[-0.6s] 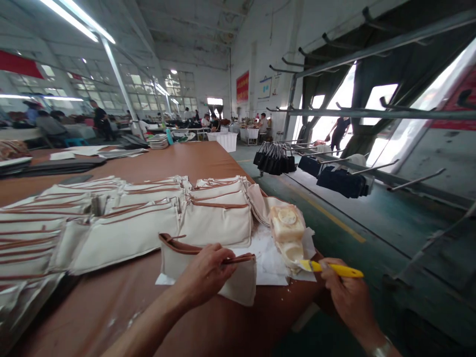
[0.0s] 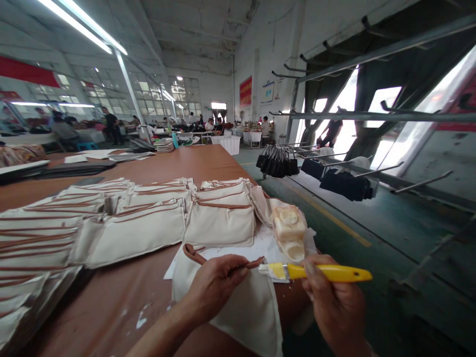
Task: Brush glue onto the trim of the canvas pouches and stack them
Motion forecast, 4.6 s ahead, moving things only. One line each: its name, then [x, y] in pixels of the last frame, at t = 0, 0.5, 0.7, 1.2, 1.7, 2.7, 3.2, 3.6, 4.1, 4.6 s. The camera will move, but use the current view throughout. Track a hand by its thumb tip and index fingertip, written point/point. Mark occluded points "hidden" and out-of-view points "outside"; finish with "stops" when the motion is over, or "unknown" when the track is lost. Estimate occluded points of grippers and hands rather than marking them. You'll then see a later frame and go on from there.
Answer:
yellow-handled glue brush: [314, 272] [316, 267] [312, 273] [352, 269] [318, 277] [297, 290] [343, 291] [347, 260] [307, 248] [326, 261]
cream canvas pouch with brown trim: [232, 296] [229, 291] [224, 277] [234, 282] [235, 310] [232, 309] [231, 298] [184, 333] [202, 320] [207, 332]
left hand: [248, 271]/[251, 272] [253, 275]/[256, 282] [244, 276]/[252, 279] [238, 296]/[245, 292] [226, 318]/[235, 312] [221, 320]/[226, 317] [219, 314]/[218, 306] [181, 282]/[174, 314] [209, 267]/[204, 270] [227, 274]/[224, 283]
right hand: [309, 265]/[302, 267] [313, 264]/[304, 269] [314, 263]/[303, 270] [350, 255]/[344, 263] [315, 261]/[309, 272] [302, 278]/[294, 291] [332, 275]/[325, 289] [342, 254]/[337, 256] [303, 245]/[302, 249] [317, 259]/[316, 258]

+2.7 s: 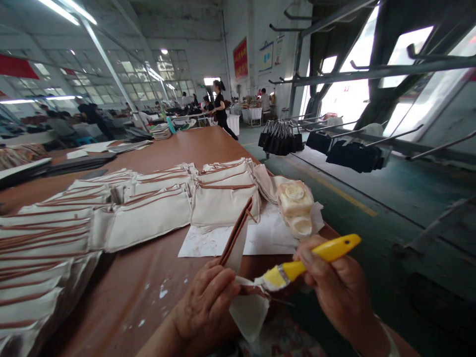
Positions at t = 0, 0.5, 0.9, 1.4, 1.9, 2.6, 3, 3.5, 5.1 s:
yellow-handled glue brush: [307, 263] [359, 262] [359, 230] [314, 221] [335, 232] [300, 241] [317, 243] [320, 270] hidden
cream canvas pouch with brown trim: [242, 280] [239, 272] [199, 301] [216, 288] [221, 298] [220, 313] [204, 312] [201, 296] [137, 219]
left hand: [230, 291]/[235, 288] [227, 289]/[225, 282] [188, 260]/[186, 287] [218, 244]/[214, 246] [235, 249]/[233, 257] [246, 274]/[244, 274] [245, 294]/[250, 293] [253, 321]/[256, 313] [194, 190]/[197, 182]
right hand: [312, 251]/[304, 264] [346, 247]/[337, 261] [354, 224]/[347, 226] [310, 218]/[309, 221] [325, 230]/[324, 230] [290, 235]/[290, 242] [310, 234]/[307, 241] [303, 258]/[310, 276] unknown

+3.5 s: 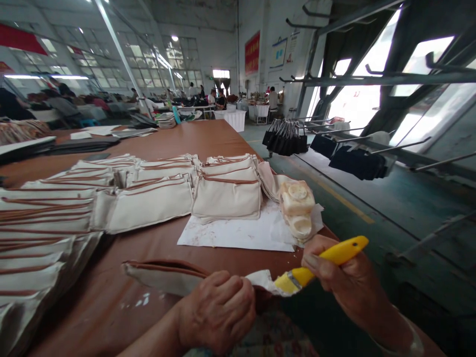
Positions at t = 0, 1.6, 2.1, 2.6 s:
yellow-handled glue brush: [320, 266] hidden hidden [351, 249]
cream canvas pouch with brown trim: [199, 283] [138, 204] stops
cream canvas pouch with brown trim: [227, 198] [227, 198] [225, 196] [234, 212]
left hand: [251, 309]/[253, 302] [197, 181]/[200, 173] [248, 186]/[244, 183] [252, 205]/[254, 207]

